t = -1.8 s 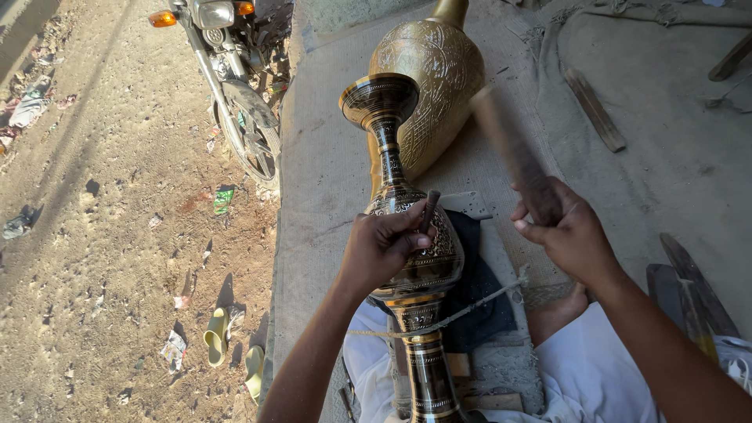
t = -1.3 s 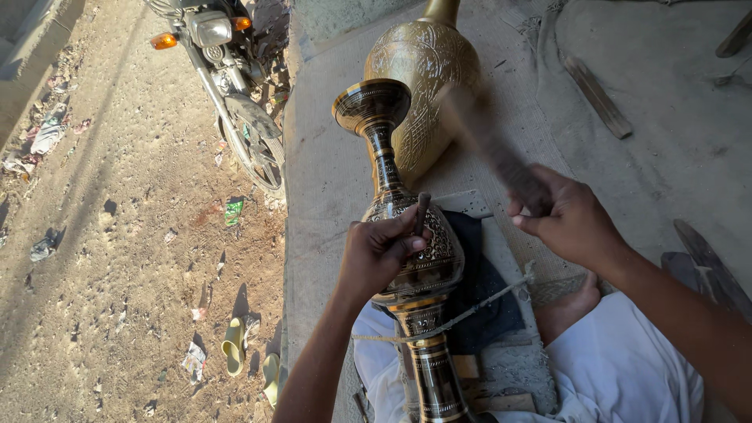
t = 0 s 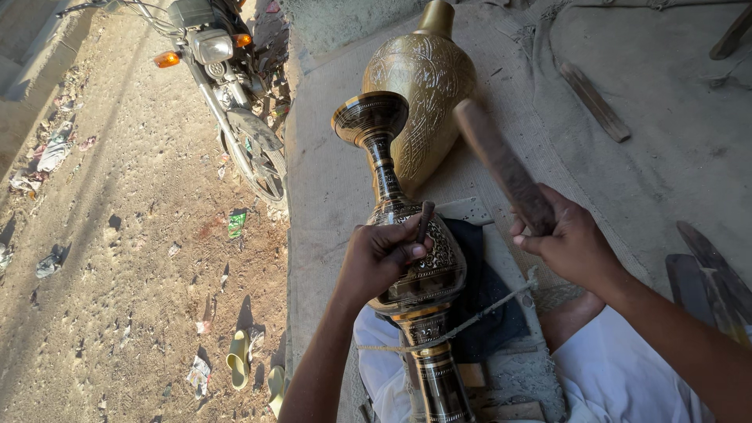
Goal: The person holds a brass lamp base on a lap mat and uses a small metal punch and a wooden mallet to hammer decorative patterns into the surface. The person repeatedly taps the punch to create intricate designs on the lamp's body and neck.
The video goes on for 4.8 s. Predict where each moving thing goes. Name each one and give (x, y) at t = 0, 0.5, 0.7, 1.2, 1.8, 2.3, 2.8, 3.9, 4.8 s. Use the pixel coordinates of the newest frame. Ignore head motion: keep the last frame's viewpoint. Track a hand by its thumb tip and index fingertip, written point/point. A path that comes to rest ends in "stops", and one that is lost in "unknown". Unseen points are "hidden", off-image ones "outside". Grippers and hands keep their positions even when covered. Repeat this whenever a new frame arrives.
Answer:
small metal punch: (424, 222) (428, 225) (425, 223) (352, 231) (367, 335) (400, 355) (396, 362) (461, 264) (464, 271)
flat wooden mallet stick: (505, 168) (487, 210) (532, 148) (613, 118) (637, 326) (497, 399) (490, 414) (505, 268) (586, 278)
left hand: (424, 247)/(430, 227) (424, 251)/(428, 218) (424, 250)/(423, 213) (370, 247)/(351, 218) (377, 350)/(370, 326) (412, 368)/(401, 339) (405, 376)/(399, 345) (445, 285)/(472, 250) (438, 289)/(467, 255)
right hand: (518, 238)/(507, 209) (551, 242)/(536, 199) (547, 217)/(544, 186) (564, 203)/(573, 165) (600, 346)/(604, 335) outside/(523, 414) outside (532, 320)/(543, 287) (592, 316)/(596, 281)

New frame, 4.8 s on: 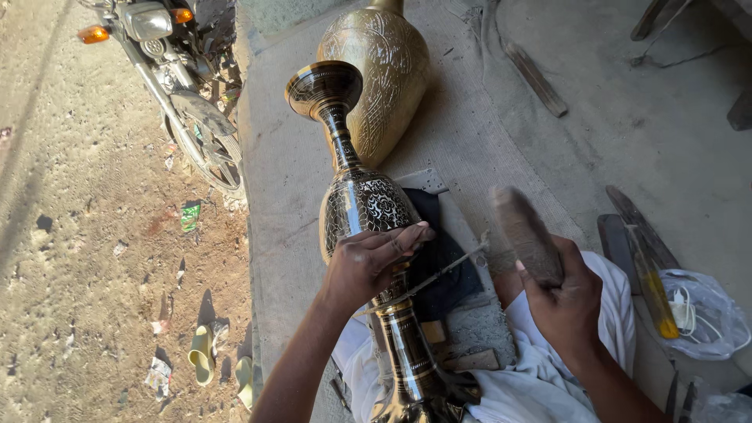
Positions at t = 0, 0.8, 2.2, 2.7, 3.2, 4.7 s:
small metal punch: (419, 239) (426, 230) (420, 224) (412, 223) (410, 222) hidden
flat wooden mallet stick: (528, 237) (511, 222) (498, 213) (488, 214) (523, 192) (472, 225)
left hand: (396, 258)/(422, 222) (400, 257)/(422, 223) (394, 255)/(414, 217) (391, 249)/(412, 209) (392, 242)/(407, 212) (381, 254)/(399, 226)
right hand: (534, 271)/(536, 239) (541, 250)/(544, 222) (530, 234)/(529, 206) (538, 238)/(526, 207) (530, 226)/(534, 192) (529, 237)/(508, 213)

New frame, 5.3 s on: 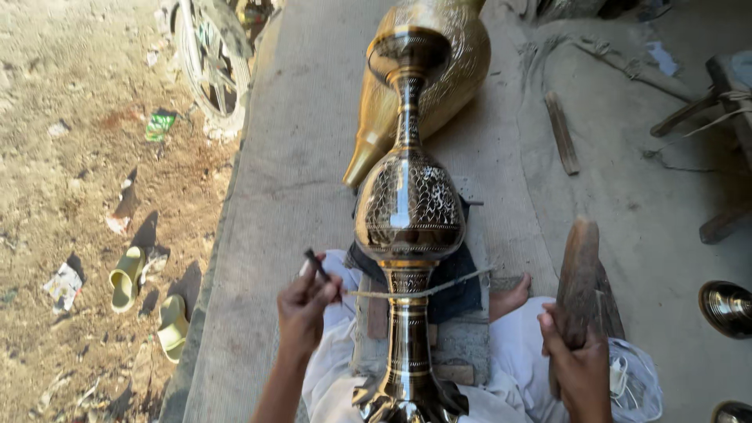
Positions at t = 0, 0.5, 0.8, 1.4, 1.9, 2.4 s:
small metal punch: (321, 270) (355, 305) (333, 284) (307, 300) (313, 320) (308, 313)
flat wooden mallet stick: (575, 300) (432, 362) (472, 356) (633, 344) (590, 406) (586, 403)
left hand: (334, 285)/(325, 253) (366, 329)/(361, 295) (343, 298)/(340, 276) (319, 311)/(314, 283) (311, 323)/(323, 315) (314, 318)/(319, 306)
right hand: (542, 320)/(546, 311) (446, 402)/(442, 362) (467, 369)/(464, 336) (593, 336)/(592, 350) (557, 381)/(573, 404) (563, 389)/(583, 419)

